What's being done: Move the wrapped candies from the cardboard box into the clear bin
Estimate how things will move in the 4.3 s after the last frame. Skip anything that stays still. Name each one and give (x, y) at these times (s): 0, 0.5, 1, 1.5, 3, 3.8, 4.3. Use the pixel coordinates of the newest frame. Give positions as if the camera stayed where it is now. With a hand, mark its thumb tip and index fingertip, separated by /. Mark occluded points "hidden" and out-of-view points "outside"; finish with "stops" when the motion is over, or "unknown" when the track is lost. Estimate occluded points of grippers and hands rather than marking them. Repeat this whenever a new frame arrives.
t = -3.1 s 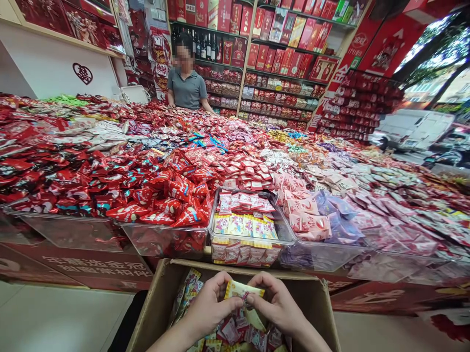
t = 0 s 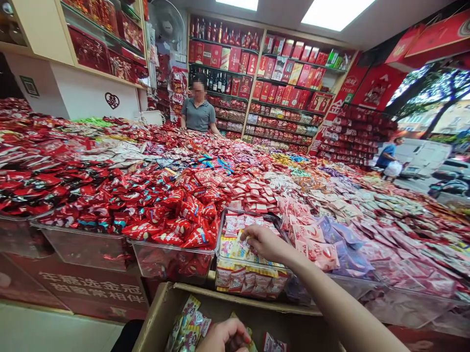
red-edged white candy packet: hidden hidden hidden outside (260, 339) (266, 330) (265, 324)
left hand: outside/(248, 347) outside outside outside (259, 346)/(247, 333) (256, 334)/(253, 339) (257, 334)/(255, 343)
right hand: (253, 239)/(242, 241) (264, 261)/(253, 256) outside (250, 347)/outside (270, 327)/(271, 344) (263, 338)/(263, 339) (263, 339)/(261, 321)

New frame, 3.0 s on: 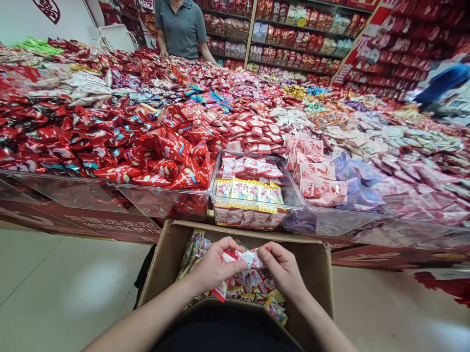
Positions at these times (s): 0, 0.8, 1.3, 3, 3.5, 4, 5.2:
red-edged white candy packet: (250, 259) (256, 253) (256, 249) (244, 145) (234, 155) (223, 167) (222, 171)
red-edged white candy packet: (221, 287) (221, 285) (223, 286) hidden hidden (227, 260) (233, 273)
right hand: (259, 251)/(260, 262) (253, 259)/(253, 259) (253, 259)/(252, 247) (241, 149)/(248, 138) (232, 157)/(233, 156) (224, 169)/(223, 166) (218, 183)/(218, 162)

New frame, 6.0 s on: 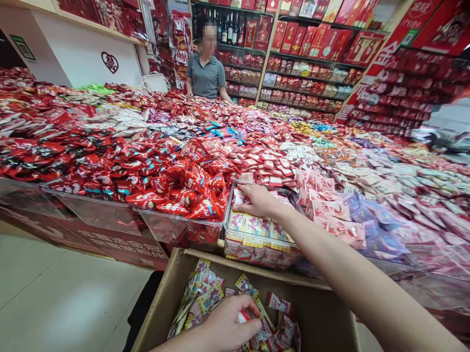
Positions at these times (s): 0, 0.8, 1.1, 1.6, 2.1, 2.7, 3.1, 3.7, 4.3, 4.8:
red-edged white candy packet: (245, 317) (247, 320) (247, 320) (247, 323) (247, 323) (246, 324) (247, 326) (248, 326) (227, 227) (249, 246)
left hand: (259, 326)/(260, 320) (260, 327)/(263, 324) (260, 329)/(263, 326) (260, 330)/(262, 326) (260, 331)/(262, 326) (259, 333)/(263, 330) (260, 336)/(262, 331) (260, 337)/(264, 331) (251, 232)/(255, 228) (244, 220)/(244, 214)
right hand: (234, 209)/(236, 186) (234, 209)/(237, 186) (235, 211)/(236, 187) (234, 206)/(237, 186) (236, 203)/(238, 182) (237, 201)/(242, 193) (237, 197)/(243, 192) (235, 199)/(241, 186) (249, 191)/(248, 191) (257, 261)/(252, 226)

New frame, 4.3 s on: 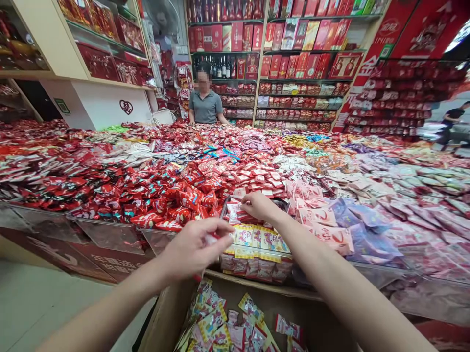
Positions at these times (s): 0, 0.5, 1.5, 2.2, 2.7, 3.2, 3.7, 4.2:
red-edged white candy packet: (211, 240) (228, 255) (237, 259) (234, 256) (275, 210) (265, 212) hidden hidden
left hand: (231, 243)/(235, 239) (221, 231)/(224, 226) (241, 264)/(241, 255) (222, 273)/(233, 251) (233, 274)/(239, 268) (238, 282)/(245, 281) (239, 287)/(248, 285) (244, 289)/(253, 289)
right hand: (241, 206)/(241, 206) (232, 267)/(231, 237) (262, 268)/(253, 258) (237, 272)/(234, 250) (277, 208)/(277, 212) (271, 213)/(271, 216) (227, 222)/(230, 214) (222, 223)/(224, 206)

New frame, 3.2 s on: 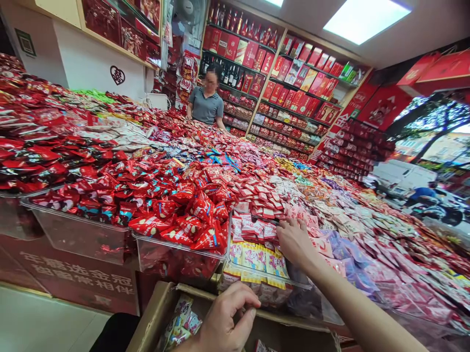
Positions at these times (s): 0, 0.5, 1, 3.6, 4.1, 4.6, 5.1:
right hand: (279, 235)/(277, 237) (234, 237)/(236, 228) (229, 237)/(231, 219) (240, 238)/(239, 216) (239, 237)/(237, 213) (243, 239)/(243, 212) (242, 238)/(243, 218)

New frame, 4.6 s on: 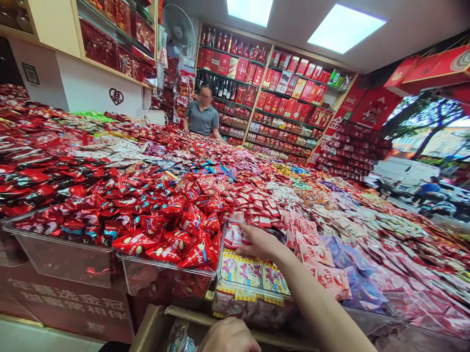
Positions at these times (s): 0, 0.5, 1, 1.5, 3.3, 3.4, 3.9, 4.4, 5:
red-edged white candy packet: hidden hidden hidden hidden hidden hidden outside outside (264, 351)
left hand: (258, 351)/outside (254, 347)/outside (256, 349)/outside (255, 349)/outside outside outside outside outside (262, 351)/(260, 312)
right hand: (237, 252)/(238, 223) (236, 251)/(238, 229) (234, 246)/(237, 226) (231, 244)/(233, 224) unknown

